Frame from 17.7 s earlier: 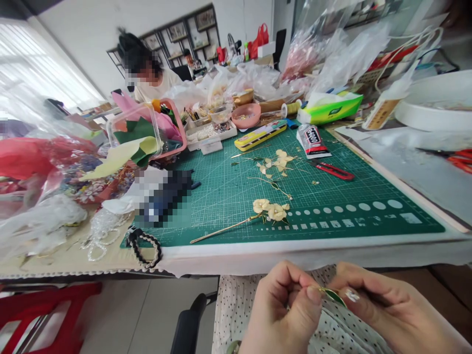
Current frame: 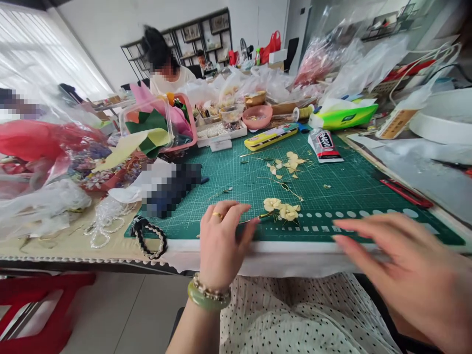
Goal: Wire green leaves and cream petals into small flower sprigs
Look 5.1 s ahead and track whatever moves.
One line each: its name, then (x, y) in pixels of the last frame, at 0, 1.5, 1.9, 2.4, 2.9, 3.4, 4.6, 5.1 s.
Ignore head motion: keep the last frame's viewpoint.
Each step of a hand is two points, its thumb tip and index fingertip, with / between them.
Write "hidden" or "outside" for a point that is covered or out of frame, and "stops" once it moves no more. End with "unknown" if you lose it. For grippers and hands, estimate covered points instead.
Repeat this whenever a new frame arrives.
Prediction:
small gold-edged green leaf on wire: (285, 186) (285, 186) (283, 185) (302, 172) (349, 240) (375, 225) (383, 343) outside
left hand: (253, 220)/(253, 219) (248, 214)/(251, 220) (249, 215)/(250, 217) (243, 214)/(250, 212) (310, 255)/(314, 242) (315, 262)/(314, 263) (395, 341)/(351, 343) (405, 340)/(369, 349)
right hand: (334, 229)/(327, 217) (321, 185)/(320, 191) (286, 184)/(290, 188) (309, 172)/(309, 176) (362, 243)/(356, 244) (376, 223)/(367, 224) unknown

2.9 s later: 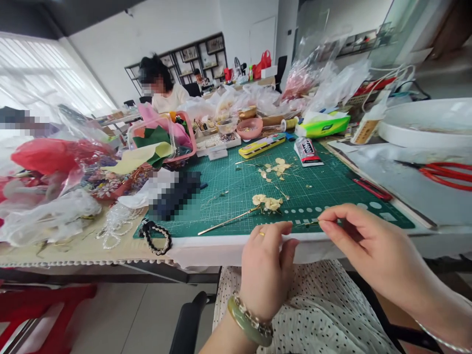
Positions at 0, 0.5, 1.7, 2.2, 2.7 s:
small gold-edged green leaf on wire: (313, 222) (335, 212) (328, 286) (343, 294) (315, 274)
left hand: (290, 240)/(293, 229) (295, 246)/(294, 247) (336, 285)/(317, 300) (341, 283)/(328, 302) (324, 284)/(300, 289)
right hand: (326, 226)/(323, 228) (339, 211)/(336, 214) unknown

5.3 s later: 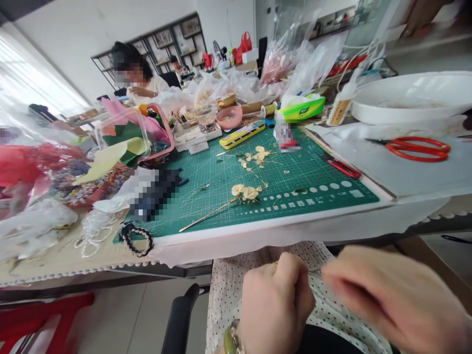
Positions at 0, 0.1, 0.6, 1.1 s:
left hand: (299, 276)/(305, 285) (307, 285)/(311, 292) (308, 293)/(311, 298) (288, 273)/(297, 282)
right hand: (322, 272)/(322, 282) (304, 244)/(306, 251) (313, 250)/(311, 260) (331, 312)/(324, 318)

